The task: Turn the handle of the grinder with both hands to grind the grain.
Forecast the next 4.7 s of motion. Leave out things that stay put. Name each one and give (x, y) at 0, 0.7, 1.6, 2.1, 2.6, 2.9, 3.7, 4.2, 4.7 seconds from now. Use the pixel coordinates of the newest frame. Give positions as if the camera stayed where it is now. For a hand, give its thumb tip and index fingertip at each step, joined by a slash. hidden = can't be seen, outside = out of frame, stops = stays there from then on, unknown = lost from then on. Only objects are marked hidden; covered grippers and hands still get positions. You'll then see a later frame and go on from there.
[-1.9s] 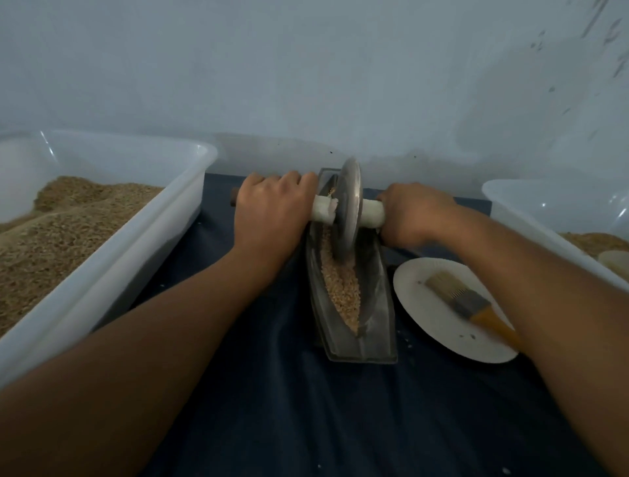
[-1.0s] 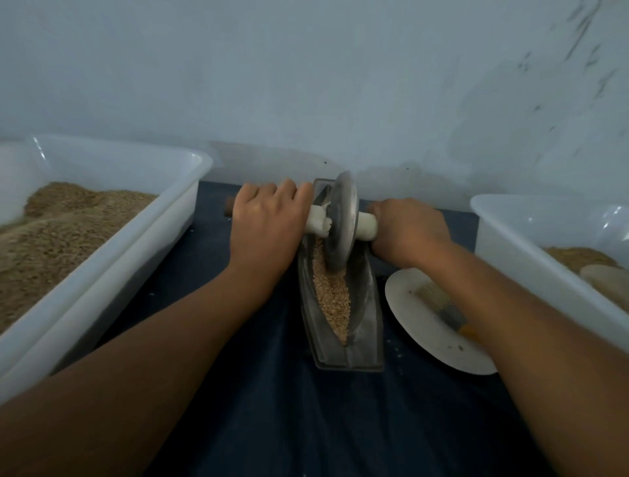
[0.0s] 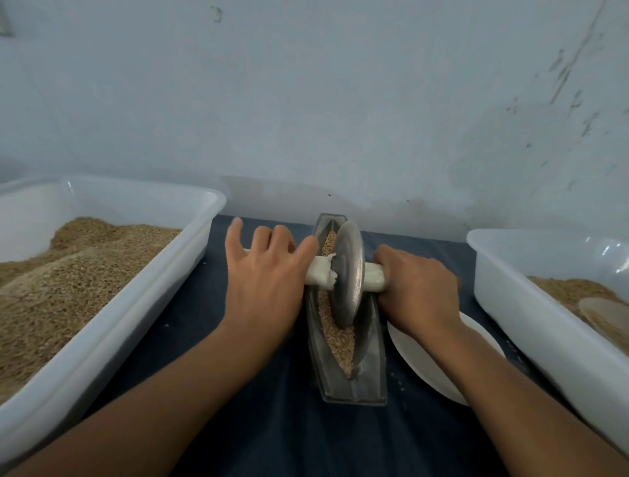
metal grinding wheel with taped handles: (348, 274) (341, 257) (341, 236) (340, 247) (346, 266) (343, 278) (347, 264) (349, 244) (348, 261)
left hand: (287, 266)/(297, 255) (281, 263)/(288, 246) (287, 241)/(295, 230) (284, 247)/(292, 241) (285, 262)/(293, 252) (277, 280)/(286, 266) (287, 258)/(292, 251) (297, 229)/(301, 226) (292, 250)/(296, 245)
right hand: (378, 283)/(381, 273) (377, 253)/(376, 249) (372, 257)/(376, 251) (374, 268)/(377, 261) (384, 286)/(388, 281) (388, 294)/(385, 281) (379, 287)/(384, 281) (375, 284)/(385, 272) (378, 271)/(378, 268)

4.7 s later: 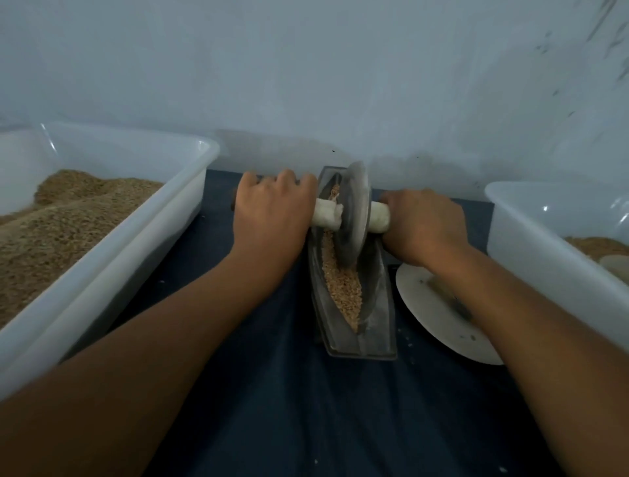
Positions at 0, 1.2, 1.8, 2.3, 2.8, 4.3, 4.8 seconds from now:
metal grinding wheel with taped handles: (354, 215) (353, 203) (352, 218) (350, 227) (351, 201) (349, 203) (351, 219)
left hand: (293, 203)/(297, 197) (295, 186)/(300, 186) (288, 207)/(295, 203) (280, 217)/(289, 214) (296, 189)/(296, 192) (294, 191)/(293, 196) (287, 205)/(296, 206)
right hand: (386, 227)/(386, 223) (384, 235)/(384, 225) (387, 232)/(390, 227) (391, 242)/(392, 232) (376, 219)/(378, 212) (377, 223)/(375, 213) (386, 229)/(389, 219)

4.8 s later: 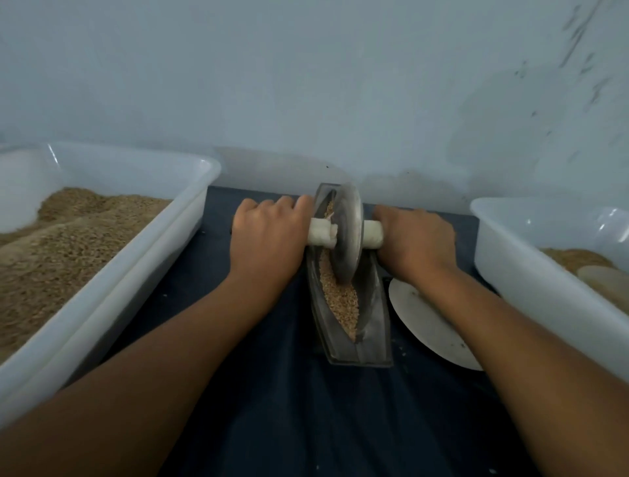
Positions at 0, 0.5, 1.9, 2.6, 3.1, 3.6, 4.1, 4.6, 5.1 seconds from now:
metal grinding wheel with taped handles: (346, 234) (344, 237) (345, 245) (344, 217) (349, 230) (347, 237) (345, 216) (344, 225) (347, 235)
left hand: (286, 221)/(294, 222) (282, 231)/(289, 226) (281, 245)/(286, 238) (290, 210)/(292, 213) (285, 217)/(294, 220) (279, 228)/(290, 230) (293, 207)/(292, 210) (287, 217)/(293, 221) (282, 227)/(290, 228)
right hand: (379, 243)/(382, 233) (382, 250)/(385, 238) (386, 256)/(387, 243) (373, 240)/(371, 229) (381, 243)/(379, 239) (384, 251)/(383, 241) (374, 245)/(373, 232) (374, 233)/(371, 227) (383, 246)/(385, 238)

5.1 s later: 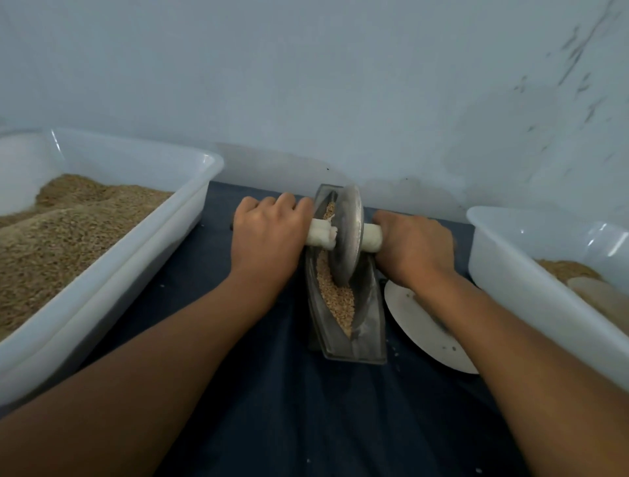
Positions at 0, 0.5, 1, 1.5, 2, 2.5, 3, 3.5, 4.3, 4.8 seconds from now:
metal grinding wheel with taped handles: (346, 235) (345, 219) (347, 223) (345, 236) (348, 218) (347, 220) (342, 236) (341, 218) (345, 233) (343, 248)
left hand: (282, 223)/(291, 225) (290, 202)/(296, 208) (290, 203)/(297, 211) (281, 216)/(290, 220) (294, 198)/(300, 202) (291, 202)/(298, 204) (279, 224)/(288, 221) (280, 202)/(289, 208) (279, 229)/(288, 226) (272, 247)/(284, 235)
right hand: (381, 248)/(383, 239) (374, 246)/(372, 236) (374, 236)/(373, 232) (382, 248)/(384, 242) (372, 235)/(368, 228) (371, 231)/(367, 226) (384, 246)/(384, 240) (371, 233)/(368, 225) (372, 236)/(364, 225) (386, 260)/(387, 248)

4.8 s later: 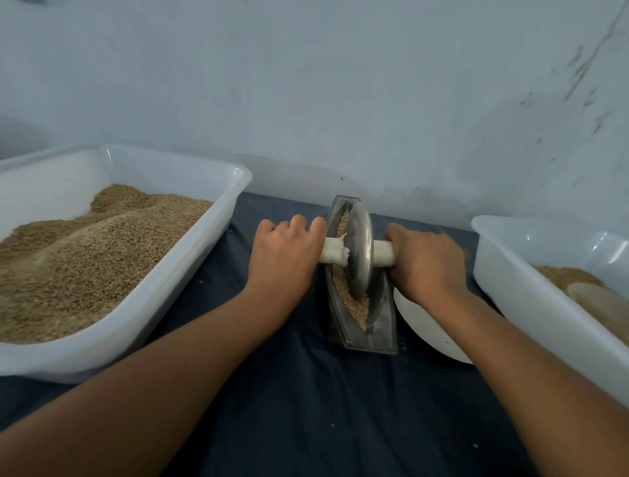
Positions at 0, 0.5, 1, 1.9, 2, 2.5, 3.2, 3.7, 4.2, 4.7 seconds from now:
metal grinding wheel with taped handles: (358, 252) (369, 266) (361, 243) (360, 241) (361, 245) (360, 249) (359, 227) (359, 242) (360, 252) (361, 229)
left hand: (296, 250)/(306, 239) (305, 259)/(310, 246) (304, 237)/(310, 227) (307, 237)/(312, 225) (309, 246)/(311, 230) (304, 244)/(309, 235) (312, 215)/(316, 215) (310, 236)/(315, 228) (305, 242)/(310, 238) (310, 216)/(314, 216)
right hand: (396, 264)/(397, 253) (397, 274)/(404, 267) (386, 261)/(385, 244) (387, 252)/(390, 239) (389, 256)/(393, 243) (392, 256)/(394, 246) (381, 248)/(380, 239) (390, 250)/(391, 242) (396, 259)/(400, 254) (384, 254)/(386, 245)

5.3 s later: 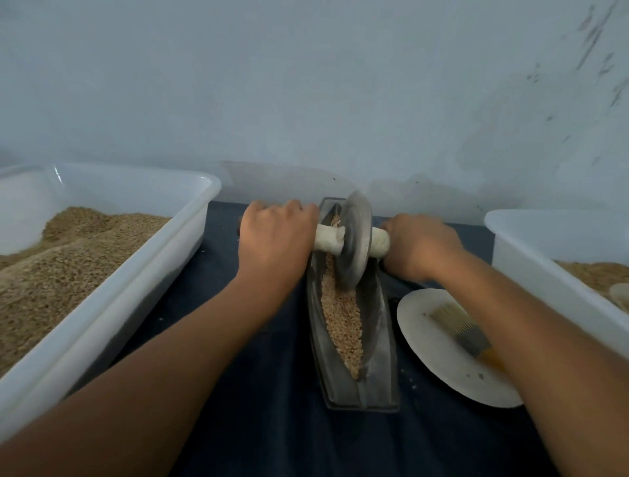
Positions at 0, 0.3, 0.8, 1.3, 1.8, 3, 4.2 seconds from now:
metal grinding wheel with taped handles: (353, 241) (350, 254) (360, 268) (360, 291) (347, 255) (349, 247) (361, 271)
left hand: (294, 231)/(299, 229) (289, 254)/(295, 245) (294, 264)/(296, 247) (288, 299)/(287, 279) (295, 255)/(300, 236) (295, 249)/(293, 216) (304, 262)/(300, 240)
right hand: (384, 258)/(383, 253) (391, 270)/(389, 261) (389, 309)/(389, 288) (407, 330)/(393, 308) (387, 262)/(382, 247) (382, 269)/(390, 235) (398, 289)/(398, 260)

